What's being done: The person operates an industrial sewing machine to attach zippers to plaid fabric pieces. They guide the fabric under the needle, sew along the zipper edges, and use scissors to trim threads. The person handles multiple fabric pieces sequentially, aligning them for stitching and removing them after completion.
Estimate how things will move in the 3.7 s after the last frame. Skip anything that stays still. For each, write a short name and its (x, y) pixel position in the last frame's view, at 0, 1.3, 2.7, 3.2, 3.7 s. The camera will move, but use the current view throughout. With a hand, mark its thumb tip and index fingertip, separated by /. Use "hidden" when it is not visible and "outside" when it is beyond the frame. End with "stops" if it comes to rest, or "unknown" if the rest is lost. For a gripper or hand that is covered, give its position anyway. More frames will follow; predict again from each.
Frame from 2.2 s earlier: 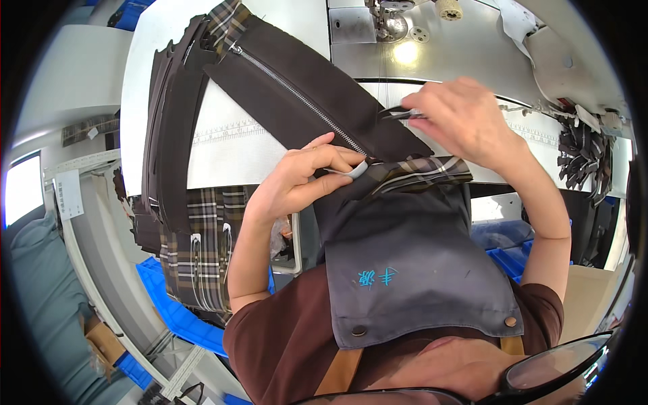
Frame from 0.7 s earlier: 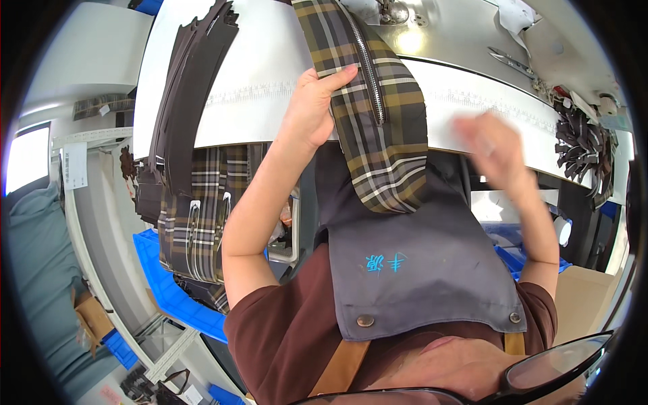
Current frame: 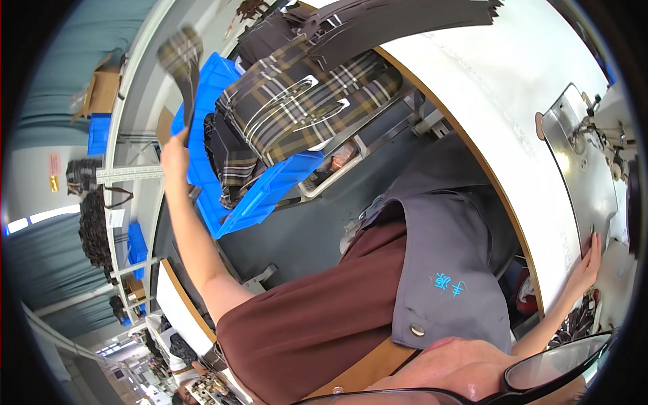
plaid fabric panel with slit opening: (309, 106) (528, 127) (550, 147) (555, 147) (559, 159)
right hand: (593, 249)/(596, 234) (498, 186)/(549, 116) (563, 162)/(567, 148) (563, 165)/(569, 152) (572, 170)/(575, 169)

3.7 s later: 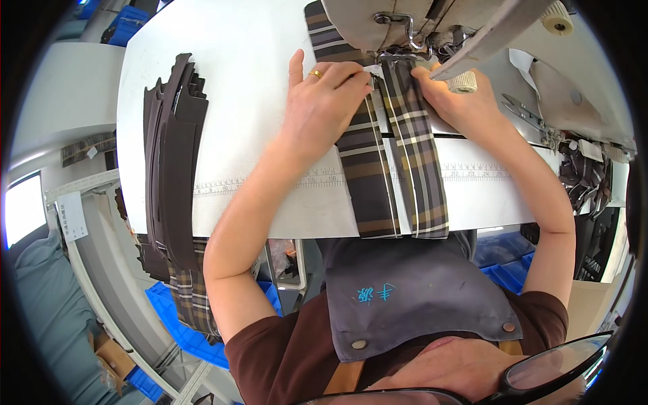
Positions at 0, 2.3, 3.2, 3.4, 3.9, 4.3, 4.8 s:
plaid fabric panel with slit opening: (386, 137) (366, 132) (398, 136) stops
dark brown zipper with metal teeth: hidden (572, 161) (485, 244) (427, 271) (446, 177) (410, 194) (418, 199)
left hand: (366, 88)/(364, 76) (350, 97)/(356, 80) (450, 242)/(473, 184) (415, 235)/(429, 186) (405, 268)/(416, 254) (401, 246)/(411, 217) (422, 249)/(434, 225)
right hand: (421, 87)/(423, 83) (562, 173)/(568, 166) (497, 257)/(480, 246) (467, 261)/(434, 261) (464, 158)/(457, 169) (412, 144)/(411, 149) (434, 160)/(425, 144)

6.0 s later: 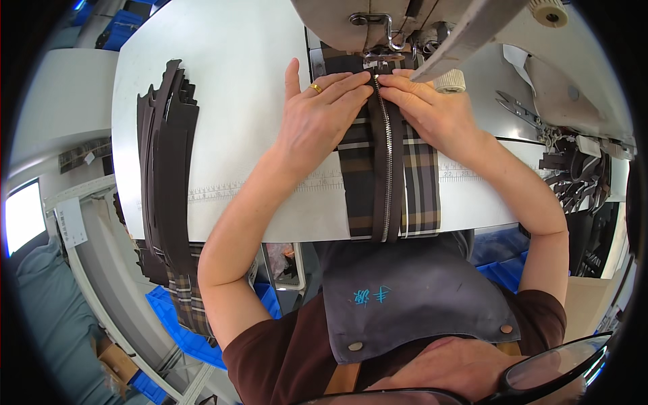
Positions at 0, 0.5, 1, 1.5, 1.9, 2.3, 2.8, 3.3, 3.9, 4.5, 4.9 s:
plaid fabric panel with slit opening: (395, 152) (396, 150) (389, 141) (391, 143) (391, 153) (394, 154) (395, 156) (414, 167) stops
dark brown lining strip: hidden hidden (171, 190) (166, 184) (171, 177) (227, 220) (313, 223) (357, 172) (355, 164) stops
left hand: (357, 100)/(366, 89) (359, 103)/(371, 86) (273, 133)/(271, 116) (146, 162)/(145, 154) (157, 155)/(155, 143) (263, 196)/(262, 189) (287, 228)/(316, 203) (341, 108)/(372, 86) (336, 104)/(369, 85) (341, 108)/(375, 83) (333, 114)/(381, 87)
right hand: (399, 104)/(388, 92) (403, 102)/(387, 85) (404, 101)/(392, 84) (399, 99)/(389, 83) (393, 103)/(388, 85) (388, 106)/(385, 85) (389, 106)/(385, 87) (389, 110)/(386, 88) (391, 112)/(387, 90) (393, 113)/(388, 89) (392, 112)/(386, 72)

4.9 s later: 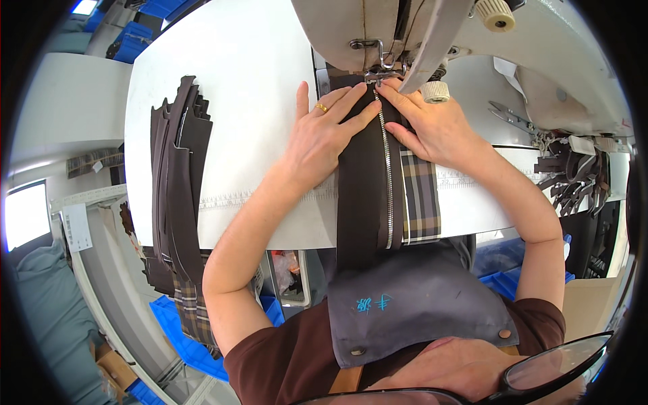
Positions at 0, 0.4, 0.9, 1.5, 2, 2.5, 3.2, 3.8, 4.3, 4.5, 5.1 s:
dark brown lining strip: (359, 174) (360, 174) (359, 172) (359, 172) (358, 172) (360, 171) (359, 172) (360, 170) (358, 173) (359, 174) (366, 156)
left hand: (337, 129)/(380, 103) (342, 129)/(379, 103) (345, 123)/(379, 97) (364, 133)/(373, 97) (348, 120)/(375, 94) (342, 122)/(378, 94) (338, 122)/(378, 98) (336, 121)/(377, 96) (350, 119)/(377, 98) (339, 118)/(378, 99) (350, 192)/(382, 166)
right hand: (391, 126)/(384, 89) (390, 130)/(385, 87) (392, 129)/(394, 90) (614, 150)/(616, 151) (603, 155)/(606, 152) (474, 135)/(467, 113) (415, 104)/(392, 84) (432, 67)/(440, 68) (441, 73)/(446, 69) (422, 106)/(408, 91) (410, 117)/(397, 103)

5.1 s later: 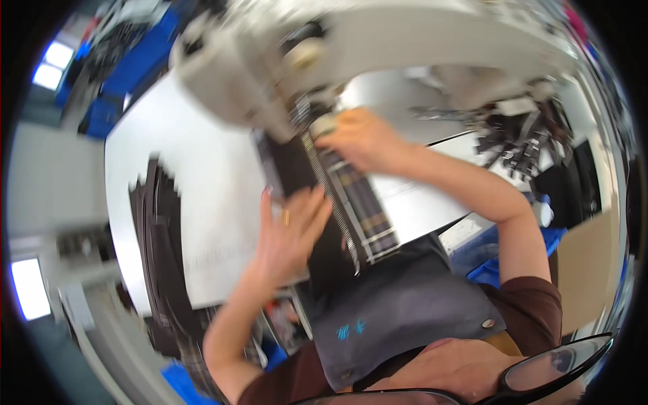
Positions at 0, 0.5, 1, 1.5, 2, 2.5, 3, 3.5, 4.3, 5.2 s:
plaid fabric panel with slit opening: (354, 197) (345, 177) (361, 191) (362, 198) (364, 205) (362, 206) (362, 206) (356, 191) (360, 204) (350, 185)
dark brown zipper with metal teeth: (330, 197) (328, 204) (345, 201) (347, 207) (344, 213) (342, 214) (338, 216) (333, 203) (340, 221) (331, 202)
dark brown lining strip: (309, 197) (297, 201) (309, 207) (316, 225) (315, 224) (314, 226) (319, 224) (318, 216) (326, 240) (314, 214)
left hand: (306, 233)/(325, 202) (316, 247)/(315, 227) (322, 249)/(325, 231) (335, 259)/(334, 248) (325, 267)/(336, 247) (330, 270)/(335, 245) (334, 269)/(342, 249) (311, 282)/(340, 254) (346, 179)/(359, 157) (305, 172)/(298, 148)
right hand: (341, 150)/(324, 142) (368, 260)/(352, 253) (387, 248)/(367, 246) (369, 262)/(353, 254) (381, 269)/(367, 267) (381, 272)/(365, 268) (370, 276)/(361, 273) (370, 259)/(349, 246) (373, 265)/(351, 256) (365, 254)/(344, 240)

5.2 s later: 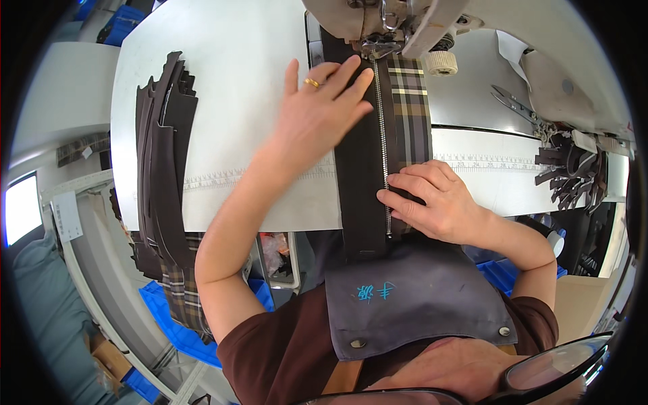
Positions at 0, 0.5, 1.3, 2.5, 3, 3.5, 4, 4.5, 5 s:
plaid fabric panel with slit opening: (411, 137) (408, 117) (382, 146) (379, 126) (379, 126) (378, 126) (375, 130) (366, 121) (364, 115)
dark brown zipper with metal teeth: (384, 147) (381, 121) (377, 81) (378, 66) (378, 66) (374, 66) (370, 68) (373, 64) hidden
dark brown lining strip: (360, 154) (358, 139) (352, 81) (346, 55) (347, 47) (343, 45) (343, 48) (345, 60) (344, 57)
left hand: (363, 105)/(365, 76) (369, 111)/(369, 79) (365, 104)/(367, 76) (357, 81)/(367, 67) (360, 80)/(368, 68) (354, 79)/(360, 65) (361, 81)/(361, 67) (357, 66)/(359, 59) (354, 63)/(355, 59)
right hand: (399, 215)/(386, 194) (398, 200)/(385, 170) (395, 118)/(380, 96) (407, 86)/(397, 71) (399, 57)/(388, 61) (388, 86)/(381, 72) (379, 81)/(384, 75) (386, 147)/(380, 125) (390, 137)/(380, 123)

